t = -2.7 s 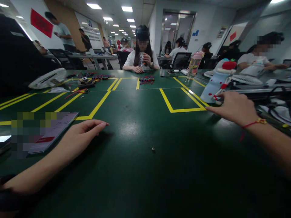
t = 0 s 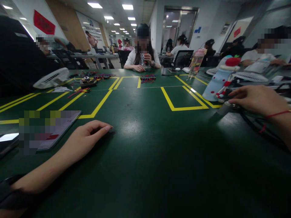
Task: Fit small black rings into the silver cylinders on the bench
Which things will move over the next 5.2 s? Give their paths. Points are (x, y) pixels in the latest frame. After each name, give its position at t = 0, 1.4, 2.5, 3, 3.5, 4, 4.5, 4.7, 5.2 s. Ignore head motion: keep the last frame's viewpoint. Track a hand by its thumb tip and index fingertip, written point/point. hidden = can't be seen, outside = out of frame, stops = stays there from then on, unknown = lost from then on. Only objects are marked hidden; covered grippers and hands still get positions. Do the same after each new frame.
silver cylinder: (225, 108) (163, 141) (166, 137) (218, 115) (226, 108) stops
small black ring: hidden (163, 137) (155, 147) (155, 148) hidden hidden hidden hidden hidden
left hand: (112, 127)/(112, 129) (149, 136)/(153, 133) (157, 148)/(156, 140) (105, 121)/(107, 124) (107, 124)/(109, 127) stops
right hand: (228, 101)/(231, 96) (163, 155)/(160, 135) (167, 144)/(164, 126) (205, 108)/(205, 104) (177, 125)/(172, 126) (227, 100)/(228, 101) (231, 101)/(232, 101) stops

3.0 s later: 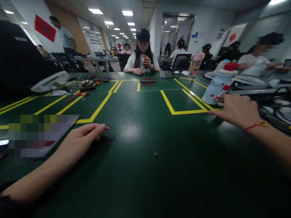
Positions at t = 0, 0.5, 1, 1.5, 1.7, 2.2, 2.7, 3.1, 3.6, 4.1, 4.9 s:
silver cylinder: (218, 119) (227, 112) (227, 112) (227, 112) (227, 112) (227, 112) (227, 112) (224, 112) (168, 140) (164, 146) (182, 124)
small black ring: (156, 154) hidden hidden hidden hidden hidden hidden hidden (169, 133) (164, 140) (155, 151)
left hand: (104, 126)/(106, 129) (106, 129)/(108, 132) (106, 131)/(109, 133) (107, 131)/(109, 133) (107, 132)/(109, 133) (107, 131)/(109, 134) (107, 132)/(109, 134) (108, 131)/(109, 133) (108, 132)/(110, 133) (166, 139)/(170, 141) (145, 141)/(146, 135)
right hand: (206, 112)/(206, 108) (178, 131)/(173, 131) (227, 104)/(228, 105) (231, 105)/(232, 105) (230, 106)/(231, 105) (230, 107)/(231, 105) (231, 107)/(231, 105) (227, 112)/(232, 108) (173, 145)/(169, 134) (164, 158)/(160, 138) (180, 128)/(179, 116)

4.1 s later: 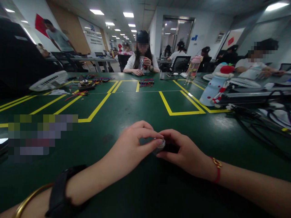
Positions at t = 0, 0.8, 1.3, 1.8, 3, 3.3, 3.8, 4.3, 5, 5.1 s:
silver cylinder: (160, 146) (178, 124) (215, 113) (218, 114) (218, 114) (218, 114) (218, 115) (165, 137) (159, 142) (163, 140)
small black ring: (160, 140) (151, 151) (151, 151) hidden hidden hidden hidden (167, 133) (159, 143) (157, 144)
left hand: (162, 139)/(165, 141) (141, 141)/(142, 135) (105, 128)/(108, 131) (107, 128)/(109, 132) (106, 130)/(109, 134) (107, 131)/(109, 136) (106, 133)/(108, 137) (110, 131)/(112, 135) (150, 136)/(151, 138) (149, 144)/(151, 144)
right hand: (160, 158)/(156, 138) (176, 129)/(176, 116) (207, 112)/(214, 106) (161, 149)/(157, 150) (223, 106)/(223, 105) (223, 108)/(222, 108) (219, 112)/(222, 107) (168, 142)/(164, 127) (160, 150)/(157, 136) (162, 148)/(161, 135)

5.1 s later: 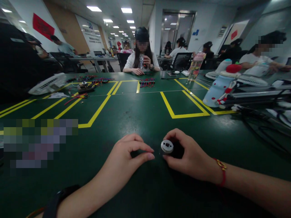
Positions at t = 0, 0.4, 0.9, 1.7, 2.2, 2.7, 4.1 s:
silver cylinder: (166, 148) (186, 130) (228, 115) (225, 116) (225, 116) (225, 116) (168, 147)
small black ring: (160, 151) (154, 158) stops
left hand: (153, 154)/(154, 153) (141, 146)/(143, 142) (105, 131)/(108, 134) (108, 132)/(111, 135) (107, 133)/(110, 135) (106, 133)/(109, 135) (108, 133)/(111, 135)
right hand: (167, 158)/(164, 144) (185, 135)/(186, 122) (222, 116)/(231, 107) (219, 110)/(220, 108) (234, 109)/(237, 111) (236, 110)/(239, 110) (175, 151)/(169, 140)

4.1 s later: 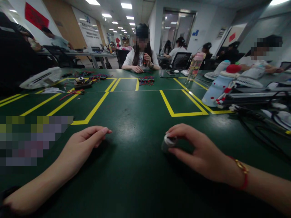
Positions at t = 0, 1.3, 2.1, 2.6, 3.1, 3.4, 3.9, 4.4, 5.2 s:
silver cylinder: (168, 144) (162, 148) (216, 116) (223, 116) (223, 116) (223, 116) (223, 116) (223, 116) (206, 115)
left hand: (107, 130)/(110, 133) (162, 142)/(162, 143) (106, 134)/(107, 136) (105, 135)/(104, 136) (104, 135)/(105, 138) (103, 137)/(105, 138) (103, 138)/(104, 139) (104, 137)/(105, 140) (107, 138)/(108, 141)
right hand: (175, 149)/(169, 137) (161, 161)/(160, 145) (211, 117)/(216, 111) (168, 153)/(162, 137) (221, 106)/(219, 106) (226, 109)/(226, 109) (226, 110)/(228, 109) (228, 109)/(231, 108) (206, 117)/(213, 107)

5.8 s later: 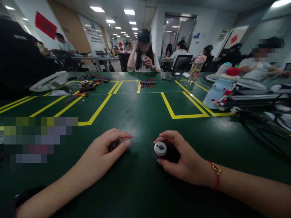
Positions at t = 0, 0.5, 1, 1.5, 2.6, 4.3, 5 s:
silver cylinder: (160, 150) (164, 149) (175, 138) (224, 118) (222, 119) hidden (160, 153)
small black ring: (161, 147) (156, 152) (155, 157) (155, 157) hidden hidden (161, 148)
left hand: (130, 142)/(133, 138) (157, 150)/(156, 149) (139, 140)/(140, 137) (106, 133)/(108, 135) (109, 137)/(110, 139) (109, 137)/(110, 140) (113, 138)/(114, 140)
right hand: (162, 163)/(160, 138) (163, 160)/(159, 145) (173, 143)/(171, 129) (219, 117)/(228, 108) (227, 113)/(230, 112) unknown

